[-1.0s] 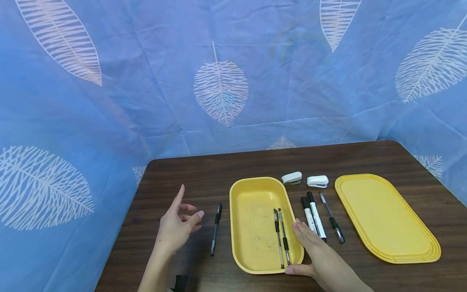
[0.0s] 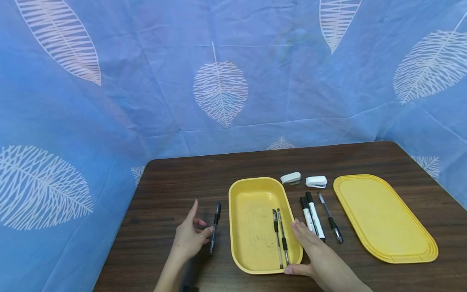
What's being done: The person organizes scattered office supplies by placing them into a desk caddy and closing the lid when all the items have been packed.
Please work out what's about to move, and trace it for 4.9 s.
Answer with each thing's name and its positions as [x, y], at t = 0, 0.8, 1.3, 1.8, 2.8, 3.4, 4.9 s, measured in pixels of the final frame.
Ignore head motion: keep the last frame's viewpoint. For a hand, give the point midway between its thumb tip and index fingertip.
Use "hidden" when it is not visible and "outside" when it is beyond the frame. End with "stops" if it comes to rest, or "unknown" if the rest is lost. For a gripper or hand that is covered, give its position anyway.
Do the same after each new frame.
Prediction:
black gel pen: [215, 230] [215, 230] [215, 229] [214, 228] [211, 216] [219, 210] [257, 223]
left hand: [210, 214] [214, 218] [217, 222] [217, 223] [215, 213] [223, 204] [262, 216]

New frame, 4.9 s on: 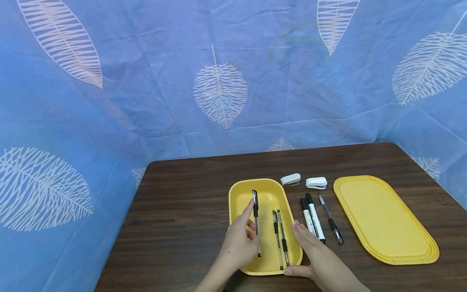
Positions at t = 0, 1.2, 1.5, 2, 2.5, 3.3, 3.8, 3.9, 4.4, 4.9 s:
black gel pen: [257, 224] [267, 237] [268, 238] [270, 239] stops
left hand: [261, 217] [271, 232] [273, 235] [274, 237] [274, 238] [275, 235] [274, 228] [273, 227] [270, 217] [269, 210]

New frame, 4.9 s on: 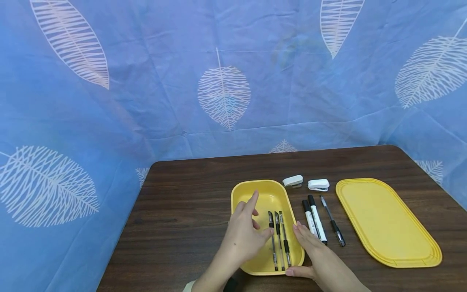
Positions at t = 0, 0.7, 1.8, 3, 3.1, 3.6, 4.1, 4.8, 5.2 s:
left hand: [271, 210] [258, 195] [243, 215] [245, 247] stops

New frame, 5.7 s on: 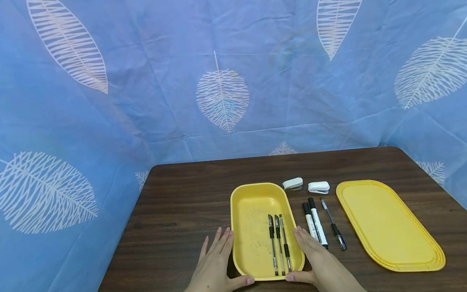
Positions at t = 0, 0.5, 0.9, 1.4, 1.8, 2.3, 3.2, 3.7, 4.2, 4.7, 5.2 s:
white and gray mini stapler: [293, 185] [293, 185] [293, 185] [293, 185] [293, 185] [293, 185] [293, 185] [293, 186] [292, 186] [292, 182] [290, 175]
right hand: [294, 254] [296, 249] [303, 226] [316, 185] [319, 163] [308, 161] [303, 181] [301, 184] [300, 185] [300, 182] [300, 177]

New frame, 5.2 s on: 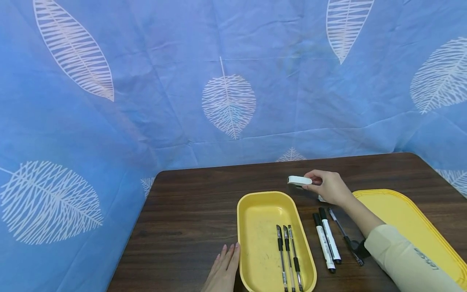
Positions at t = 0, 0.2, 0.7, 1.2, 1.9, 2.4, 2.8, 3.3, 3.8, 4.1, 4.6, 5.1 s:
white and gray mini stapler: [300, 182] [298, 179] [287, 177] [273, 178] [262, 191] [256, 205] [255, 209] [254, 212] stops
right hand: [310, 183] [309, 181] [298, 178] [284, 178] [273, 193] [266, 206] [264, 210] [264, 212] [263, 211] [263, 212] [261, 208] [261, 206]

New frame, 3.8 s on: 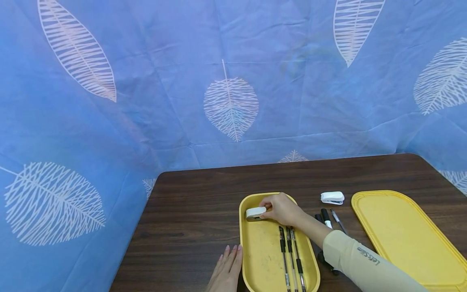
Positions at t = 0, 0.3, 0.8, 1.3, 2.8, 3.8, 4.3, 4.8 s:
right hand: [265, 213] [265, 213] [263, 209] [263, 207] [273, 190] [315, 163] [344, 163] [353, 173]

